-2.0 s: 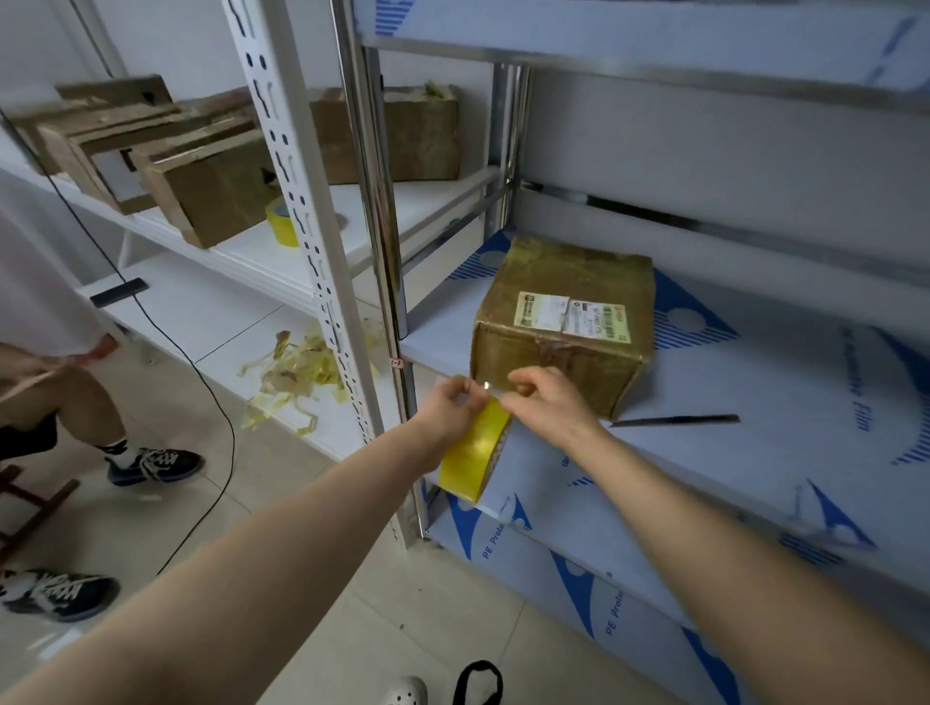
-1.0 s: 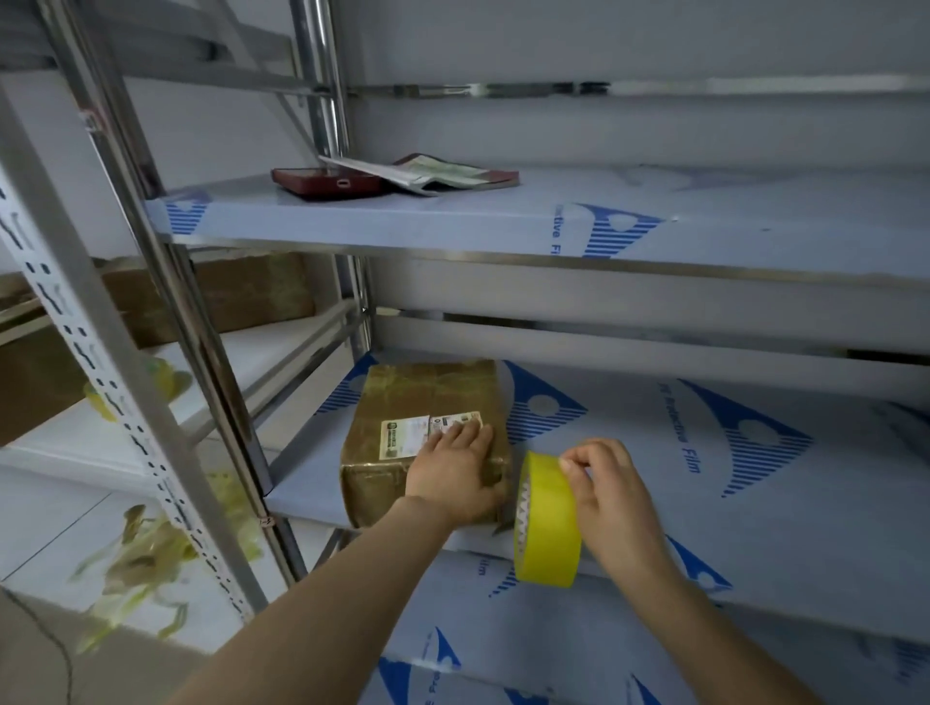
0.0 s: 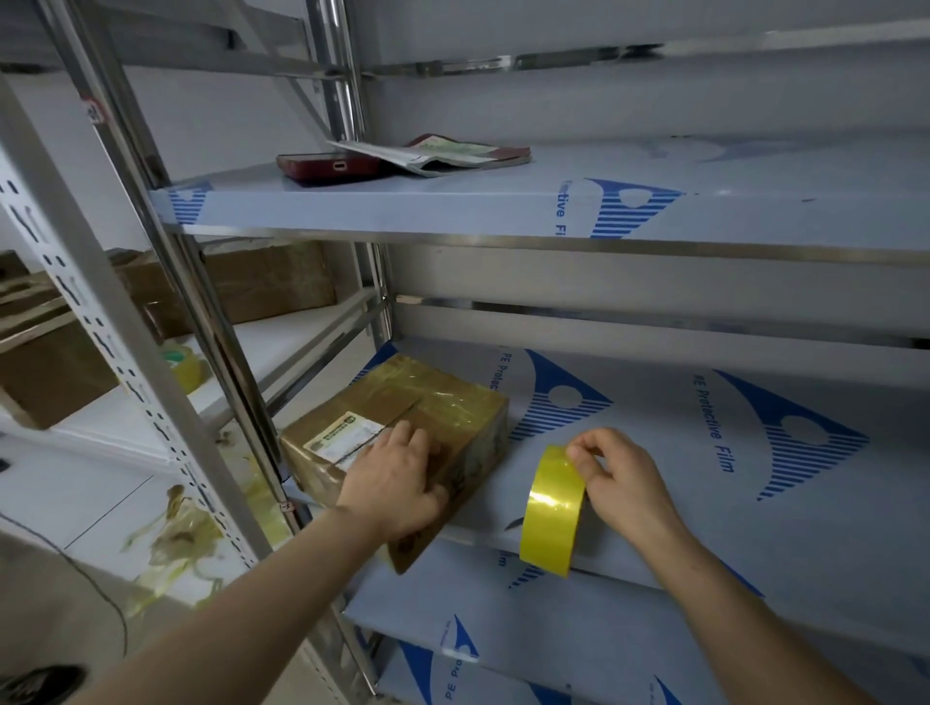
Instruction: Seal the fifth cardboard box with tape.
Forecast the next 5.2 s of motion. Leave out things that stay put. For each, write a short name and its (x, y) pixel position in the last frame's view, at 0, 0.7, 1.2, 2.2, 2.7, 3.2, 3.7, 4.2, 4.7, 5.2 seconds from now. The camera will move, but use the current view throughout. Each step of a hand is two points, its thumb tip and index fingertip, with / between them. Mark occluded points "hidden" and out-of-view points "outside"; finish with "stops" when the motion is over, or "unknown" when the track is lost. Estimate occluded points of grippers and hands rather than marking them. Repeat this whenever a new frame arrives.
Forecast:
cardboard box with white shipping label: (400, 448) (390, 440) (387, 443) (399, 409) stops
yellow tape roll: (552, 510) (528, 472) (518, 476) (530, 525) (545, 490) (503, 470) (460, 384) (445, 368) (448, 370) (456, 367)
left hand: (449, 478)/(432, 444) (484, 429)/(485, 372) (455, 461)/(473, 393) (533, 468)/(536, 445) (555, 410)/(549, 428) (454, 310)/(454, 317) (454, 310)/(444, 318) (457, 337)/(442, 342) (452, 333)/(433, 337) (466, 340)/(466, 326)
right hand: (573, 447)/(570, 453) (556, 428)/(552, 431) (549, 429)/(541, 431) (533, 451)/(538, 460) (492, 454)/(581, 393) (483, 435)/(486, 442) (455, 335)/(477, 394) (437, 321)/(468, 367) (421, 306)/(459, 372) (458, 335)/(455, 354)

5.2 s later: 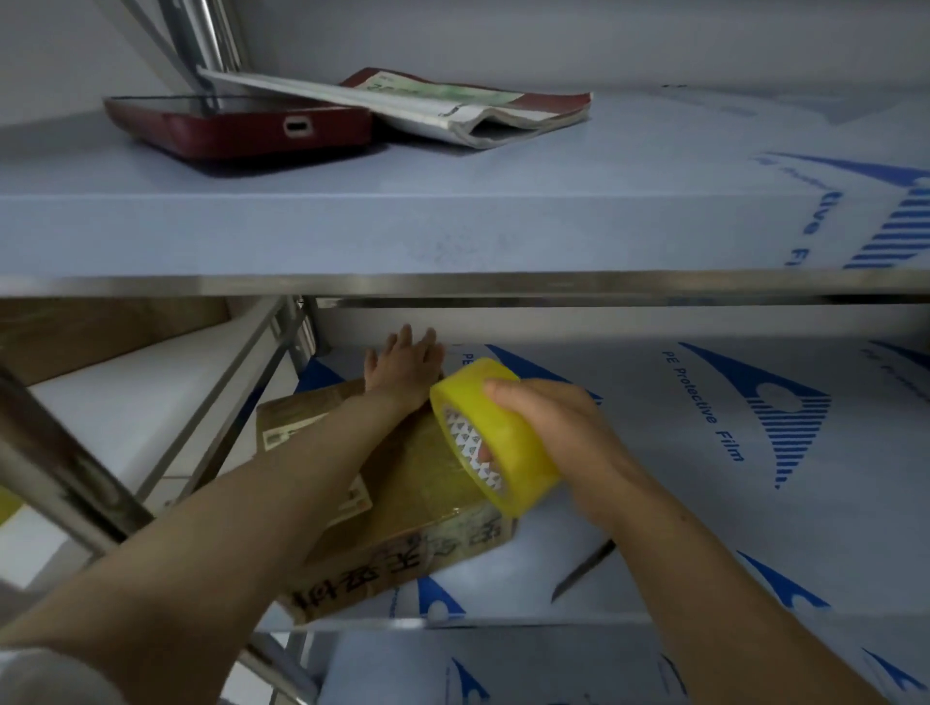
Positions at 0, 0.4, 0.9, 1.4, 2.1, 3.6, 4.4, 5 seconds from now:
cardboard box with white shipping label: (395, 494) (395, 494) (395, 494) (395, 494) (395, 494) (395, 494) (404, 506) (377, 468)
yellow tape roll: (494, 436) (499, 443) (549, 602) (548, 632) (527, 594) (521, 596) (576, 587) (551, 466)
left hand: (441, 359)/(432, 337) (434, 426)/(436, 391) (431, 430)/(419, 387) (441, 426)/(423, 391) (558, 473)/(534, 453) (554, 471)/(536, 431) (495, 450)/(485, 401) (445, 347)/(435, 361)
right hand: (483, 385)/(491, 419) (492, 369)/(495, 412) (532, 561)/(533, 586) (539, 603)/(532, 629) (515, 550)/(513, 587) (512, 539)/(527, 593) (555, 550)/(549, 568) (530, 389)/(519, 441)

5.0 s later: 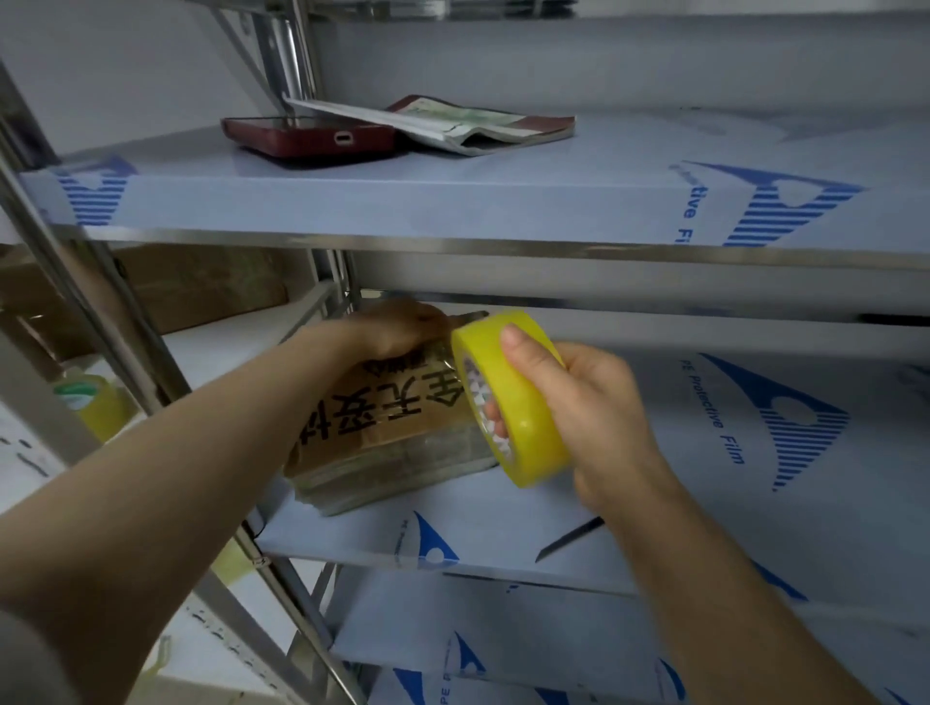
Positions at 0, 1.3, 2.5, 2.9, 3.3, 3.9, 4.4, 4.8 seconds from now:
cardboard box with white shipping label: (392, 419) (400, 414) (397, 419) (401, 497) (410, 449) stops
yellow tape roll: (511, 397) (506, 464) (517, 478) (524, 434) (466, 342) (496, 410) (521, 522) (497, 565)
left hand: (455, 322)/(449, 336) (503, 275)/(464, 318) (432, 431)/(451, 306) (427, 417)/(453, 401) (469, 479)/(454, 372) (469, 494)/(451, 381) (465, 494)/(456, 381) (487, 419)/(464, 381)
right hand: (499, 335)/(490, 377) (497, 414)/(490, 446) (503, 421)/(503, 459) (500, 382)/(487, 403) (444, 296)/(456, 309) (475, 356)/(485, 377) (485, 461)/(511, 515) (484, 531)/(499, 564)

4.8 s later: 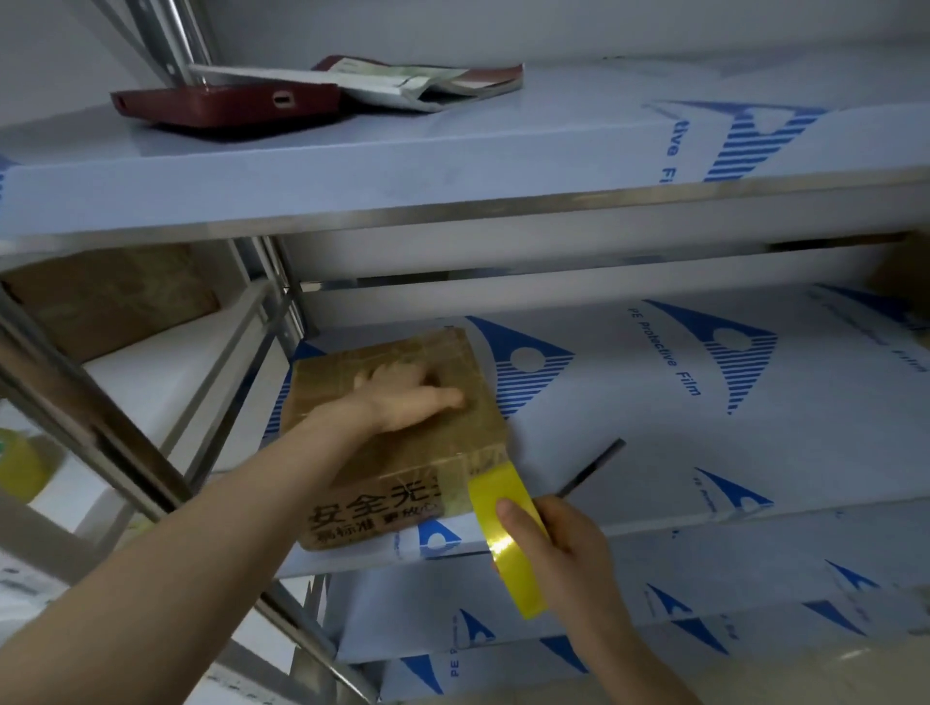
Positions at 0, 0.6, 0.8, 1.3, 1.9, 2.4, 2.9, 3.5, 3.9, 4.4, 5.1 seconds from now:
cardboard box with white shipping label: (395, 436) (395, 436) (395, 436) (395, 436) (395, 436) (391, 435) (394, 466) (393, 432) (418, 447) (407, 447) (398, 449)
yellow tape roll: (511, 538) (511, 526) (511, 532) (516, 534) (520, 534) (528, 528) (586, 419) (551, 394) (585, 520) (571, 491) (563, 492)
left hand: (469, 396)/(436, 362) (454, 302)/(435, 331) (503, 334)/(450, 310) (527, 411)/(488, 355) (502, 403)/(465, 353) (467, 469)/(444, 383) (465, 399)/(452, 411) (482, 438)/(448, 301) (494, 424)/(490, 293) (552, 303)/(503, 320) (578, 308)/(570, 311)
right hand: (496, 508)/(510, 537) (501, 496)/(517, 524) (497, 491)/(507, 521) (501, 487)/(505, 523) (510, 488)/(516, 534) (515, 480)/(525, 518) (558, 401)/(541, 399) (506, 336)/(514, 377) (563, 477)/(560, 507) (564, 463)/(553, 488) (543, 445)/(543, 484)

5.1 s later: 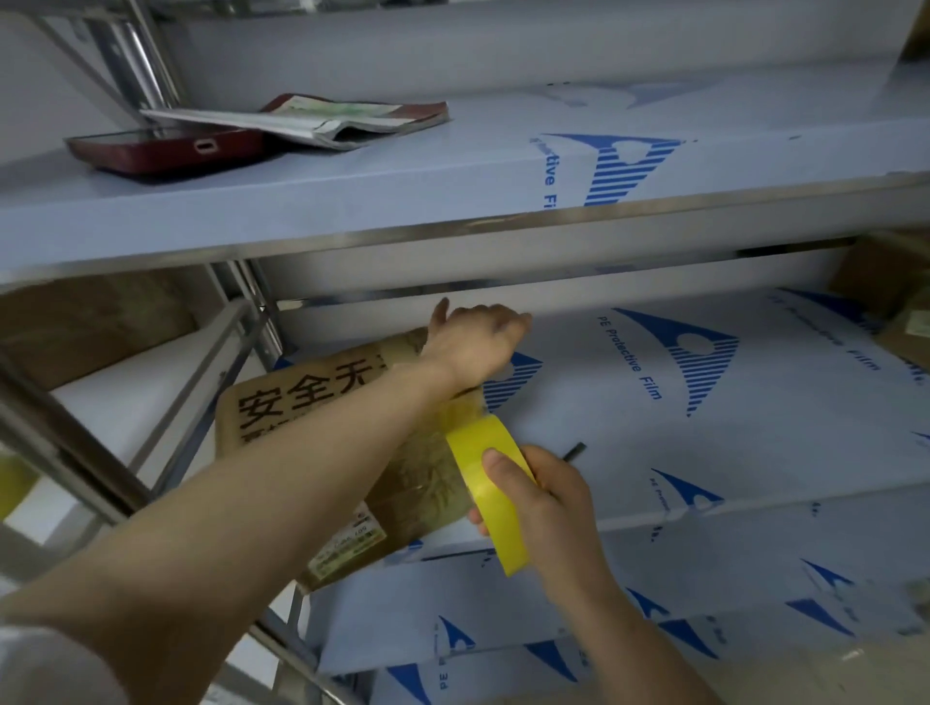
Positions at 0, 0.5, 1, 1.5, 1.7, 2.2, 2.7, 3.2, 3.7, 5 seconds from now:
cardboard box with white shipping label: (356, 458) (333, 496) (356, 462) (352, 449) stops
yellow tape roll: (494, 491) (473, 475) (405, 348) (418, 385) (455, 445) (487, 573) (484, 566) (478, 561) (478, 561) (456, 568)
left hand: (520, 319)/(518, 322) (375, 449)/(390, 356) (409, 487)/(395, 384) (428, 497)/(396, 396) (429, 498)/(397, 397) (430, 497)/(398, 396) (447, 399)/(416, 342) (432, 338)/(408, 355) (473, 438)/(438, 371) (448, 486)/(428, 395)
right hand: (472, 448)/(480, 485) (444, 447)/(439, 447) (360, 288)/(386, 325) (400, 346)/(410, 366) (429, 393)/(443, 419) (457, 510)/(478, 563) (466, 516)/(486, 559) (463, 509)/(480, 556) (461, 501)/(469, 553) (428, 533)/(437, 551)

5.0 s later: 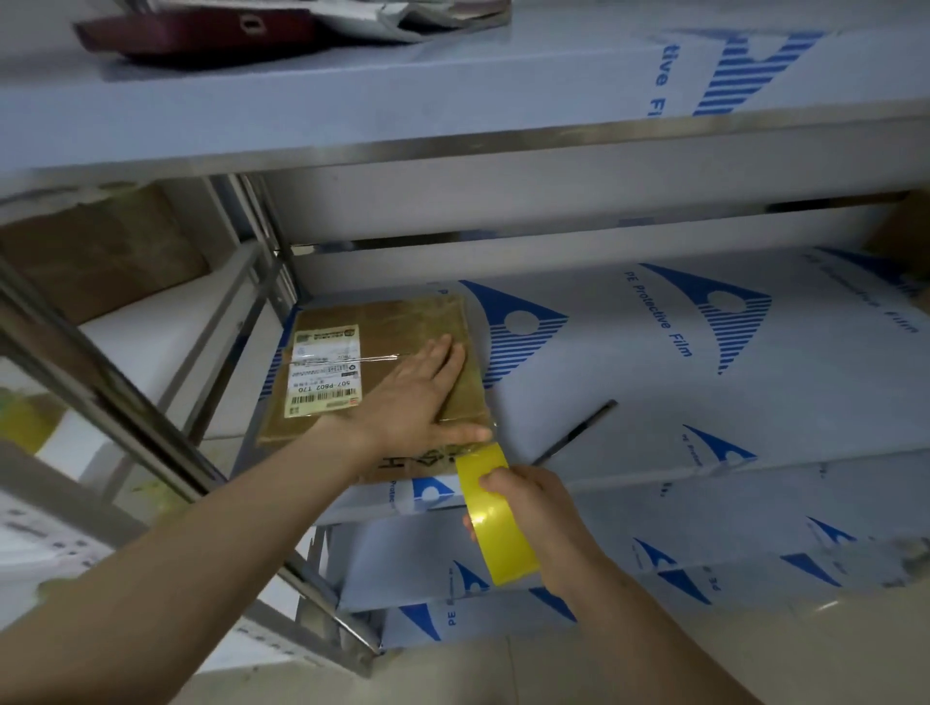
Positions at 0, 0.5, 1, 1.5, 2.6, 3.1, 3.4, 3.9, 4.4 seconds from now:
yellow tape roll: (497, 515) (488, 507) (486, 505) (476, 509) (483, 505) (495, 534) stops
slim dark utility knife: (574, 433) (574, 433) (574, 433) (574, 433) (455, 399) (471, 369) (555, 415) (590, 418) (663, 407)
left hand: (488, 435)/(462, 343) (490, 429)/(463, 344) (483, 413)/(446, 382) (476, 436)/(453, 450) (466, 426)/(450, 444) (468, 457)/(460, 460) stops
right hand: (471, 479)/(474, 498) (466, 481)/(463, 501) (455, 463)/(459, 484) (455, 456)/(471, 498) (450, 413)/(433, 391) (458, 380)/(444, 372) (539, 405)/(531, 407) (598, 414)/(588, 416) (457, 430)/(430, 370)

